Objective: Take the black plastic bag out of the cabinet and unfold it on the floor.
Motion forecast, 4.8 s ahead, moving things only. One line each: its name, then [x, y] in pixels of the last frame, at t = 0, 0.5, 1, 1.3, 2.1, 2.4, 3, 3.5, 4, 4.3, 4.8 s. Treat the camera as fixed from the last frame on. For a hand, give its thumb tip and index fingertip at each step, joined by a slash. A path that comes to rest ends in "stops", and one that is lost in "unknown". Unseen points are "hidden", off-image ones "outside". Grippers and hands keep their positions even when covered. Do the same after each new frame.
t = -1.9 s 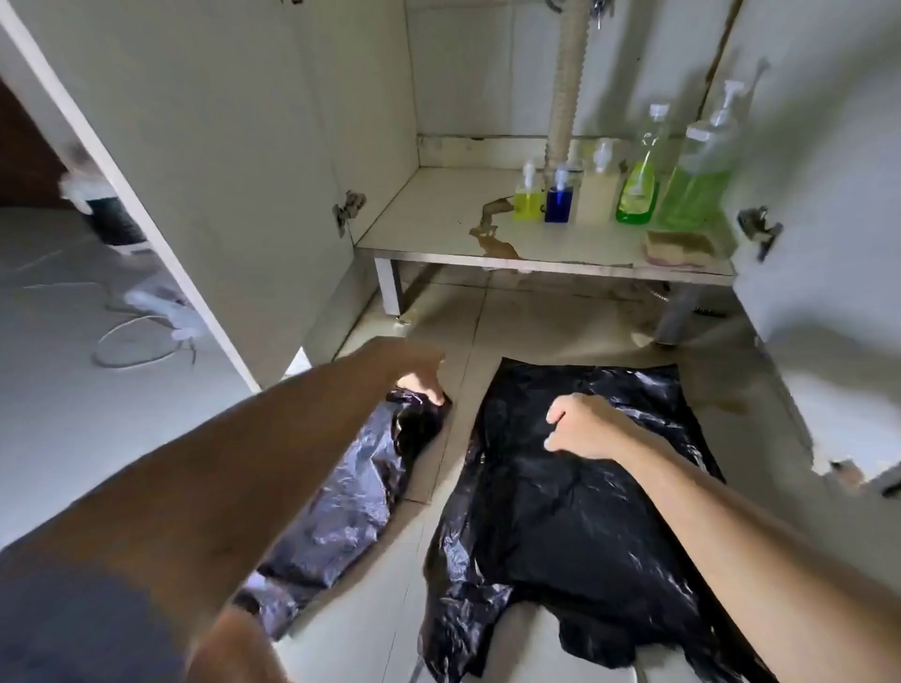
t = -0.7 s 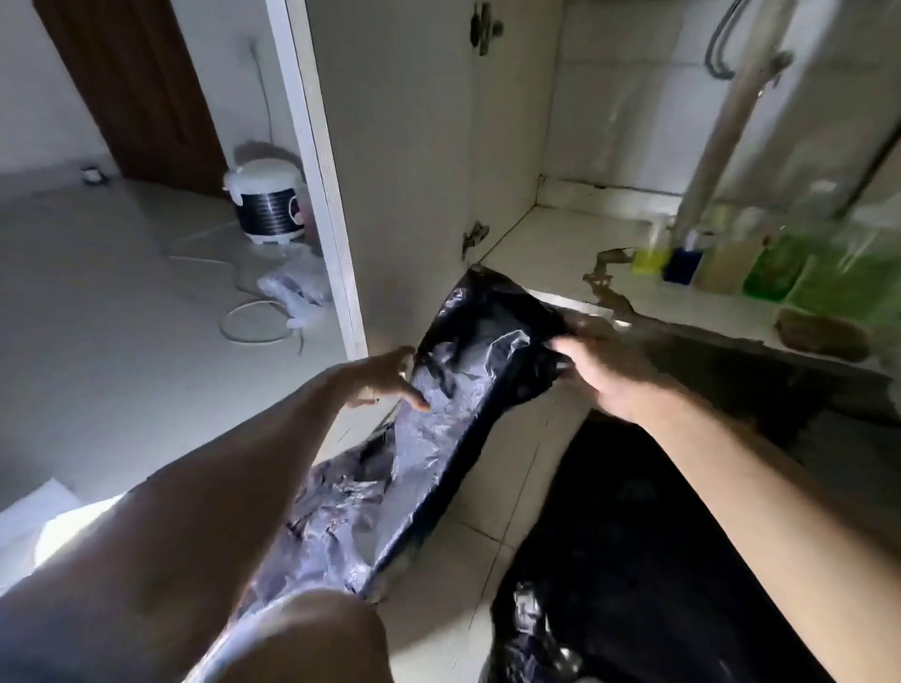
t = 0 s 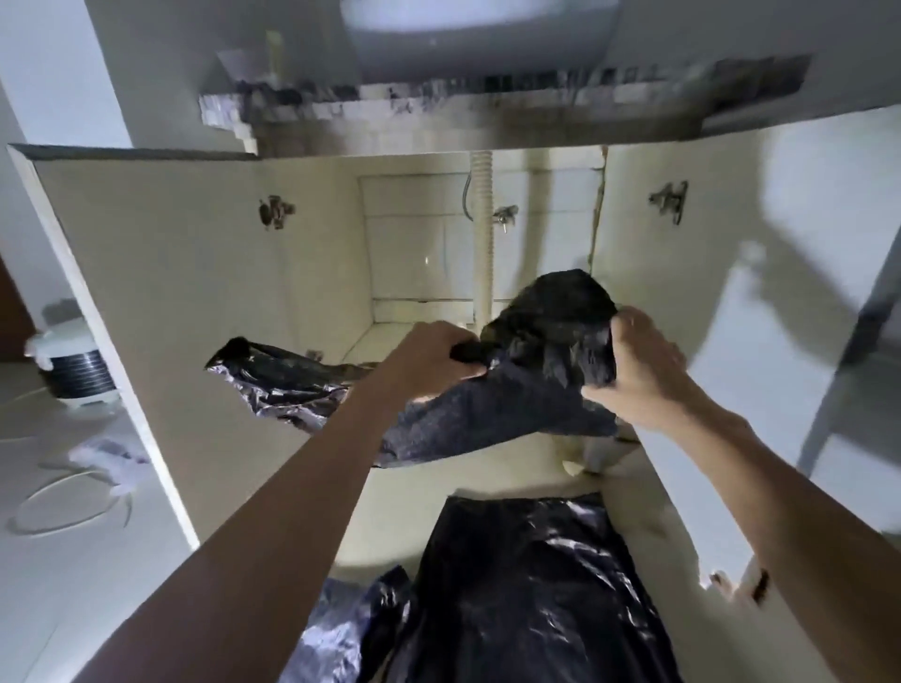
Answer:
black plastic bag: [472, 387] [506, 490] [536, 514] [520, 497] [543, 469] [537, 572] [517, 659] [524, 613] stops
black plastic bag: [345, 627] [345, 627] [345, 627] [345, 627] [345, 627] [345, 627] [345, 627] [210, 666] outside [122, 659] [453, 408]
left hand: [484, 368]/[469, 375] [512, 468]/[511, 450] [443, 458]/[442, 459] [423, 418]/[435, 426] [451, 437]/[452, 416] [426, 644]/[435, 629] [442, 643]/[426, 608] [259, 673]/[250, 649] outside [228, 604]/[213, 593] [442, 397]/[437, 420]
right hand: [585, 389]/[603, 323] [574, 435]/[561, 429] [593, 412]/[606, 397] [598, 414]/[606, 403] [651, 430]/[664, 419] [688, 678]/[680, 642] [581, 670]/[586, 655] [368, 614]/[389, 584] [359, 619]/[365, 624] [347, 513]/[322, 523] [577, 352]/[557, 330]

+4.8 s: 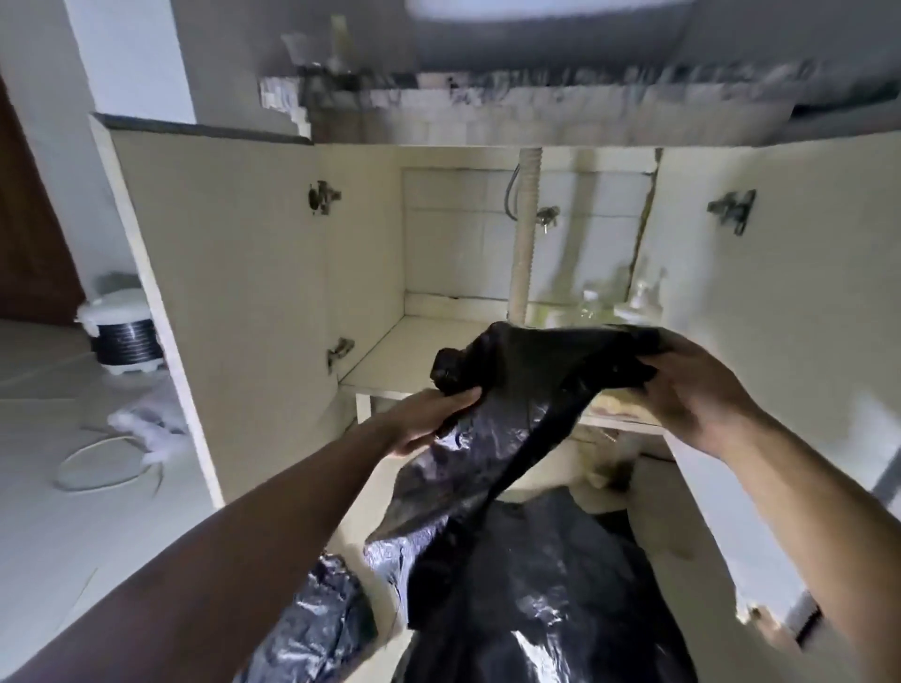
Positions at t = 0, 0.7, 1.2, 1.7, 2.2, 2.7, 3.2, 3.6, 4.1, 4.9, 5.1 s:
black plastic bag: [514, 408] [551, 479] [575, 546] [587, 560] [589, 537] [568, 466] [548, 654] [545, 639] stops
black plastic bag: [310, 627] [310, 627] [310, 627] [310, 627] [310, 627] [310, 627] [310, 627] [310, 627] [210, 629] [179, 599] [231, 538]
left hand: [479, 396]/[471, 418] [528, 412]/[506, 425] [548, 471]/[510, 455] [503, 465]/[505, 470] [526, 443]/[535, 437] [483, 498]/[494, 487] outside/[441, 666] [445, 640]/[431, 589] outside/[237, 655] [174, 657]/[168, 653] [297, 534]/[290, 527]
right hand: [627, 361]/[609, 336] [584, 447]/[584, 375] [623, 436]/[623, 445] [646, 475]/[649, 469] [678, 444]/[668, 436] [661, 526]/[673, 519] outside outside/[557, 668] [365, 651]/[384, 640] [381, 572]/[401, 568] [498, 485]/[513, 478]

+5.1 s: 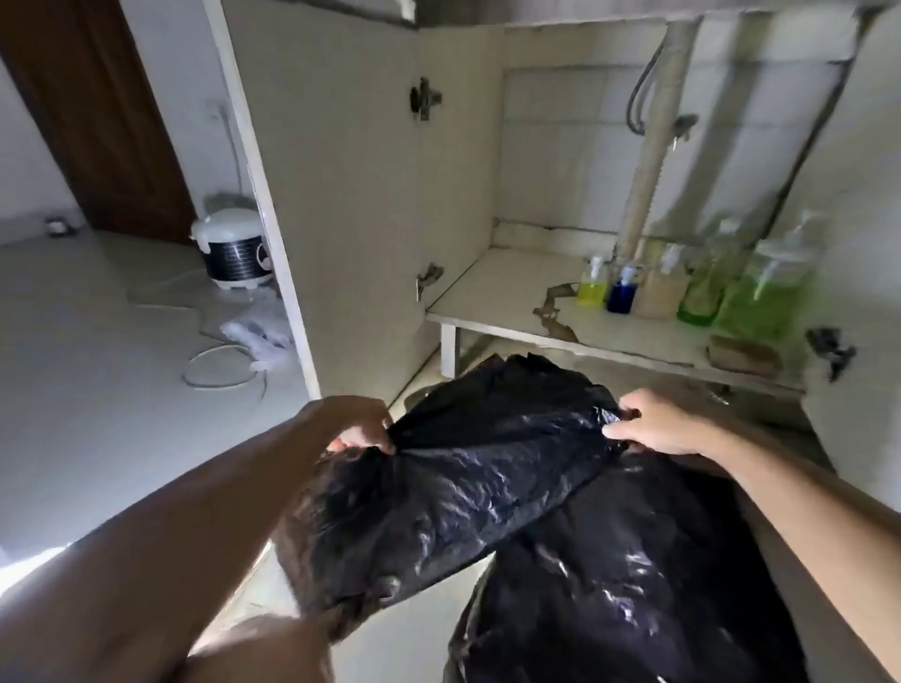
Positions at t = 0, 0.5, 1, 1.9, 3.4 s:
black plastic bag: [458, 479] [850, 495] [860, 514] [877, 458] [790, 488]
left hand: [393, 454]/[385, 446] [566, 372]/[558, 370] [640, 380]/[626, 384] [620, 350]/[608, 349] [566, 392]/[562, 386]
right hand: [605, 435]/[629, 430] [898, 447]/outside [712, 448]/[696, 407] [711, 553]/[751, 535] [833, 452]/[825, 436]

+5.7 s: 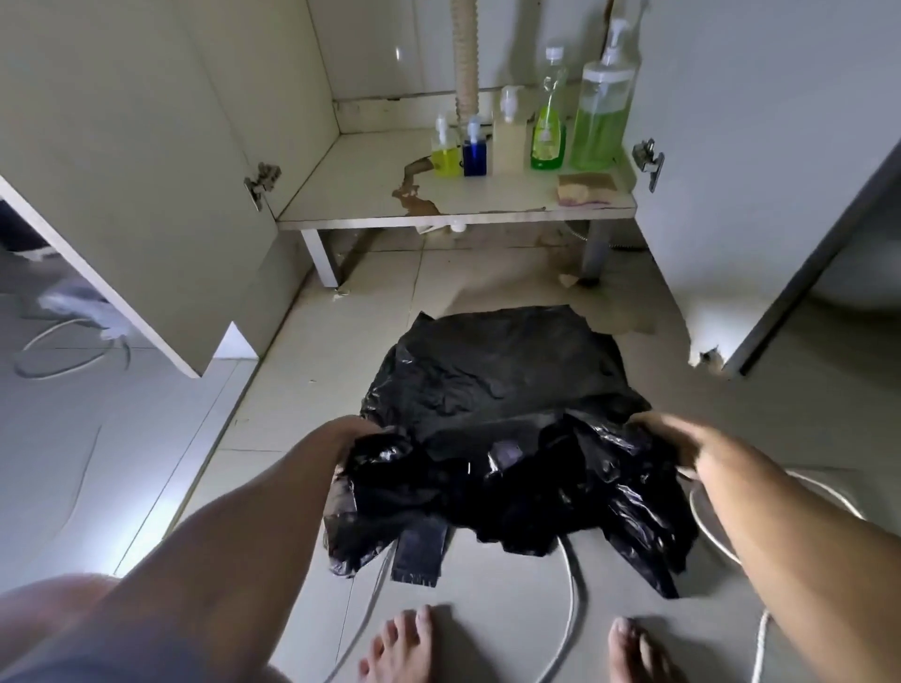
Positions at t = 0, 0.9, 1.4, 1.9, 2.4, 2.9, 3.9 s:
black plastic bag: hidden hidden [494, 425] [518, 404] [514, 407] [509, 410] [452, 400]
black plastic bag: [507, 415] [503, 375] hidden hidden hidden hidden hidden
left hand: [383, 444]/[388, 458] [401, 481]/[412, 494] [416, 580]/[407, 564] [436, 368]/[405, 345] [485, 409]/[472, 373] [530, 445]/[519, 419] [442, 437]/[406, 422]
right hand: [628, 429]/[630, 441] [595, 389]/[576, 393] [627, 416]/[615, 417] [608, 368]/[614, 377] [616, 418]/[650, 410] [601, 450]/[606, 447] [454, 455]/[446, 419]

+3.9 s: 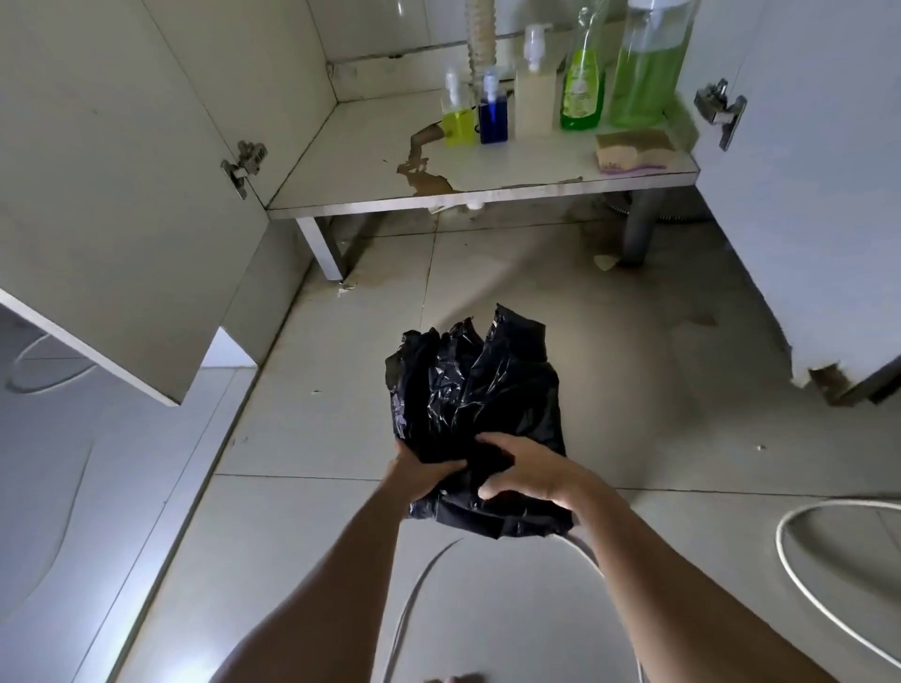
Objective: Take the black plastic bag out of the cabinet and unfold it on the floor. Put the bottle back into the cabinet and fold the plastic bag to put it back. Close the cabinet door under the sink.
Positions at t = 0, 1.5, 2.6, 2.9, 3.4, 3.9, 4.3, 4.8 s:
black plastic bag: [476, 415] [337, 122] stops
left hand: [466, 465]/[424, 440] [262, 157]/[276, 148] [276, 134]/[266, 114] [278, 86]/[276, 70] [276, 101]/[263, 73] [303, 152]/[279, 104] outside outside
right hand: [482, 495]/[470, 445] [372, 143]/[386, 137] [359, 160]/[378, 136] [430, 137]/[460, 115] [474, 81]/[488, 58] [522, 162]/[530, 109] outside unknown

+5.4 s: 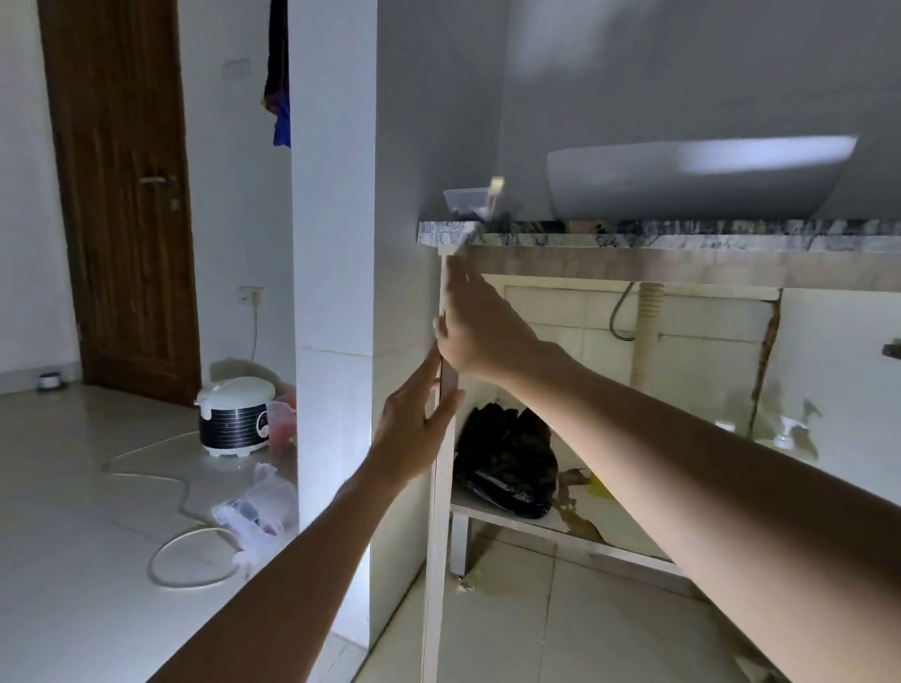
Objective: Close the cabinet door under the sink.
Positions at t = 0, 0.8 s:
light wood-grain cabinet door: [443, 458] [507, 402]
left hand: [462, 386]/[448, 336] [640, 378]/[623, 328]
right hand: [437, 312]/[442, 250] [658, 323]/[661, 346]

